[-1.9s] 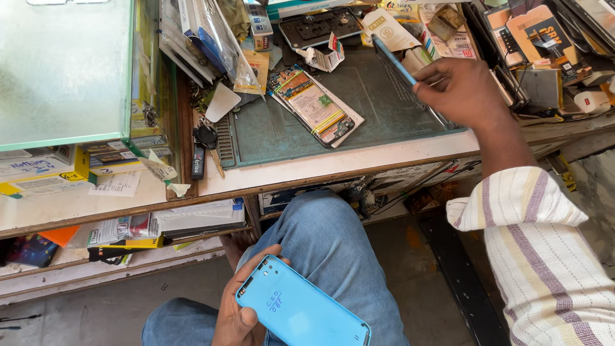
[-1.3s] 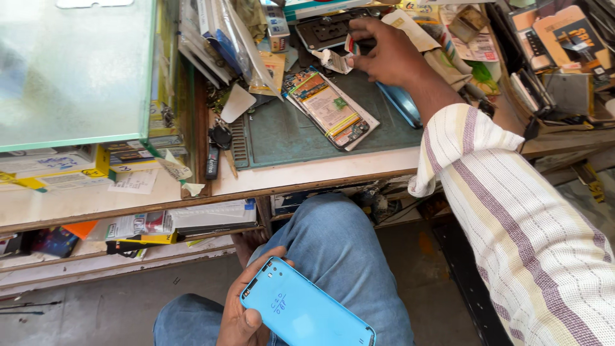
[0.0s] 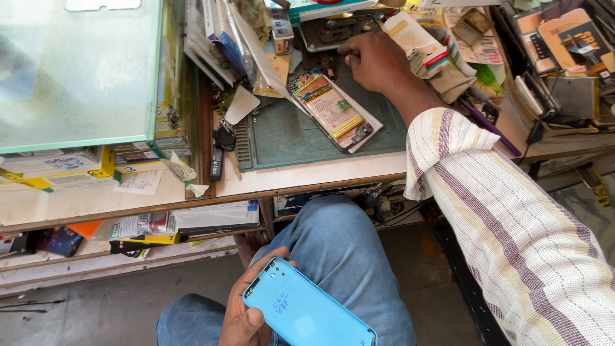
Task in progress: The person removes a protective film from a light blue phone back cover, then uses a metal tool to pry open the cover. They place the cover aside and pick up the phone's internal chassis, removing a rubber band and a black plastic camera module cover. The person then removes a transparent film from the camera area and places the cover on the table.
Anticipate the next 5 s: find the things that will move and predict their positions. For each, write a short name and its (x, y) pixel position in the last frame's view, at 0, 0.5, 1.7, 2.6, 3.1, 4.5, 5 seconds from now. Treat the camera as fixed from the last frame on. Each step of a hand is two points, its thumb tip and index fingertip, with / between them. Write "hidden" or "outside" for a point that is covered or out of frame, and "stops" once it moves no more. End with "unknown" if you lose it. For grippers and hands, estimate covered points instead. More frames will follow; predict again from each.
light blue phone back cover: (308, 308) (305, 307) (305, 316) (314, 308) (323, 300) (441, 90) (466, 77)
left hand: (258, 304)/(278, 253) (257, 306)/(279, 252) (264, 319)/(281, 244) (244, 305)/(282, 239) (272, 272)/(292, 266) (254, 271)/(280, 273) (261, 270)/(287, 273)
right hand: (346, 60)/(340, 49) (335, 68)/(348, 65) (351, 157)/(364, 108) (363, 339)/(343, 249) (359, 329)/(345, 254) (458, 105)/(454, 82) (513, 83)/(469, 77)

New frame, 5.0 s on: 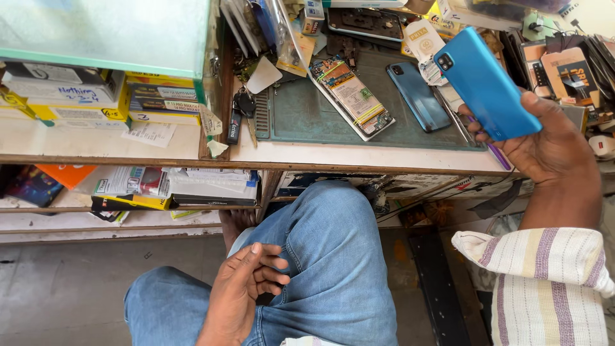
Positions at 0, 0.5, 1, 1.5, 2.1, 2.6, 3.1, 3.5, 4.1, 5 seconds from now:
light blue phone back cover: (486, 85) (477, 80) (438, 87) (422, 93) (437, 103) stops
phone chassis with battery and rubber bands: (351, 96) (351, 96) (351, 96) (351, 96) (346, 90) (371, 108) (311, 252) (312, 260) (303, 289) (309, 277)
left hand: (254, 245)/(278, 252) (254, 246)/(277, 252) (255, 246)/(278, 254) (253, 247)/(276, 254) (252, 247)/(275, 254) (268, 247)/(286, 251) (280, 247)/(295, 218) (223, 263)/(293, 221) (280, 263)/(320, 253) (293, 254)/(311, 223)
right hand: (523, 99)/(478, 89) (515, 92)/(471, 84) (437, 111)/(456, 83) (411, 117)/(442, 85) (343, 124)/(370, 79) (372, 148)/(402, 91) (327, 292)/(348, 210) (338, 302)/(358, 213) (350, 213)/(327, 184) (356, 18)/(358, 22)

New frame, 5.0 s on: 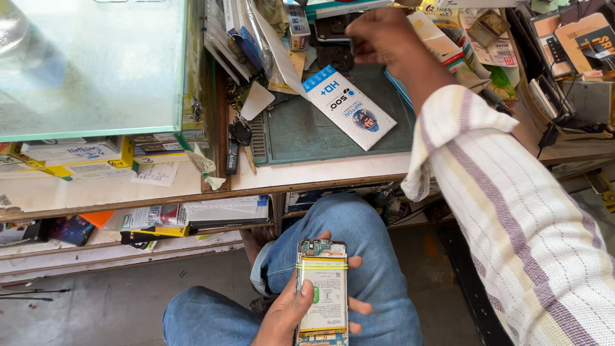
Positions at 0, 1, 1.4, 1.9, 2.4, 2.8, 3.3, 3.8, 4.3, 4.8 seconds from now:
phone chassis with battery and rubber bands: (322, 296) (319, 296) (321, 296) (322, 299) (328, 313) (333, 319) stops
white and blue HD+ screen protector pack: (349, 108) (353, 97) (345, 129) (348, 138) stops
small black plastic module cover: hidden hidden hidden (400, 177) (394, 225) (382, 239) (366, 250) (363, 259) (359, 266) (334, 272)
left hand: (304, 274)/(323, 237) (304, 270)/(321, 237) (306, 269)/(324, 235) (305, 272)/(325, 236) (322, 288)/(328, 242) (334, 297)/(338, 249) (317, 277)/(340, 254) (315, 275)/(335, 265) (319, 276)/(337, 267) (326, 285)/(341, 265)
right hand: (345, 25)/(347, 28) (370, 92)/(376, 89) (360, 106)/(360, 99) (418, 155)/(377, 161) (395, 222)/(386, 216) (386, 249)/(380, 231) (369, 266)/(363, 252) (371, 277)/(367, 266) (366, 284)/(362, 276) (342, 292)/(336, 283)

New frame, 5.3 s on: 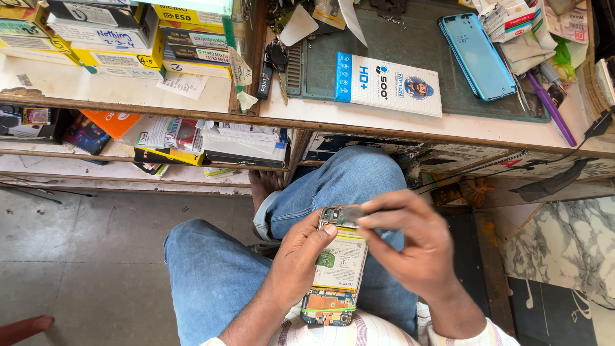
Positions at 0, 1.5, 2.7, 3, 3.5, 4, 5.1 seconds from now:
small black plastic module cover: (354, 215) (368, 214) (342, 216) stops
left hand: (334, 227)/(353, 217) (336, 227)/(350, 222) (337, 224)/(356, 216) (331, 218)/(356, 218) (326, 215)/(355, 217) (323, 215)/(352, 219) (317, 210)/(346, 220)
right hand: (361, 233)/(363, 224) (381, 230)/(374, 201) (356, 237)/(353, 227) (357, 237)/(351, 224) (362, 239)/(362, 223) (375, 235)/(374, 210) (366, 235)/(369, 209)

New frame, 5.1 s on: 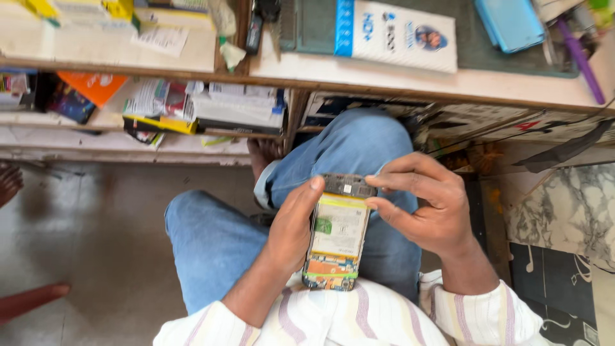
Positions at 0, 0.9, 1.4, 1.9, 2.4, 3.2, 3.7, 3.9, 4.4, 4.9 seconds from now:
phone chassis with battery and rubber bands: (337, 234) (337, 231) (338, 233) (338, 233) (333, 232) (340, 232) (366, 220) (367, 217) (358, 233) (354, 231)
white and blue HD+ screen protector pack: (395, 37) (395, 37) (395, 37) (395, 37) (367, 20) stops
small black plastic module cover: (347, 185) (344, 185) (351, 189) (382, 155) (384, 36) (445, 6) stops
left hand: (316, 179)/(348, 188) (335, 200)/(347, 188) (338, 204)/(351, 191) (336, 202)/(348, 190) (330, 202)/(343, 189) (338, 208)/(336, 157) (318, 189)/(359, 182) (347, 213)/(356, 196) (347, 215)/(355, 204) (343, 213)/(351, 203)
right hand: (368, 204)/(372, 177) (370, 201)/(368, 178) (358, 202)/(363, 175) (384, 168)/(395, 146) (380, 53)/(389, 30) (386, 130)/(384, 112) (399, 187)/(390, 173) (415, 192)/(403, 177) (413, 182)/(385, 194) (407, 183)/(383, 194)

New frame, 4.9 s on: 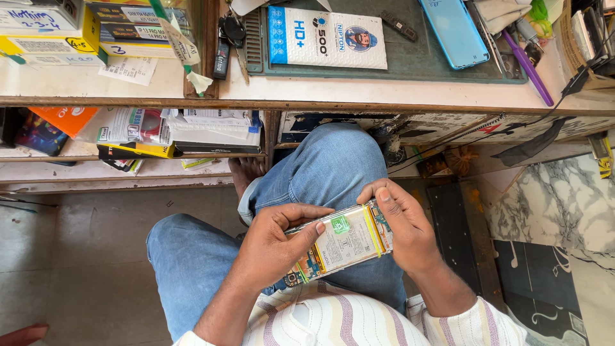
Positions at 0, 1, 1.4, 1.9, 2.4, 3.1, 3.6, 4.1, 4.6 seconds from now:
phone chassis with battery and rubber bands: (336, 242) (297, 213) (292, 207) (312, 206) (306, 215) (302, 207) (292, 218) (299, 221) (305, 211)
left hand: (324, 225)/(332, 215) (300, 206)/(312, 178) (303, 203)/(299, 173) (330, 235)/(303, 166) (318, 236)/(303, 169) (327, 232)/(286, 163) (294, 237)/(299, 173) (305, 247)/(308, 178) (331, 240)/(290, 164)
right hand: (383, 191)/(361, 203) (331, 234)/(333, 209) (309, 273)/(325, 206) (340, 262)/(328, 213) (329, 211)/(316, 197) (325, 215)/(319, 201) (309, 226)/(300, 200) (313, 225)/(303, 198) (327, 221)/(318, 200)

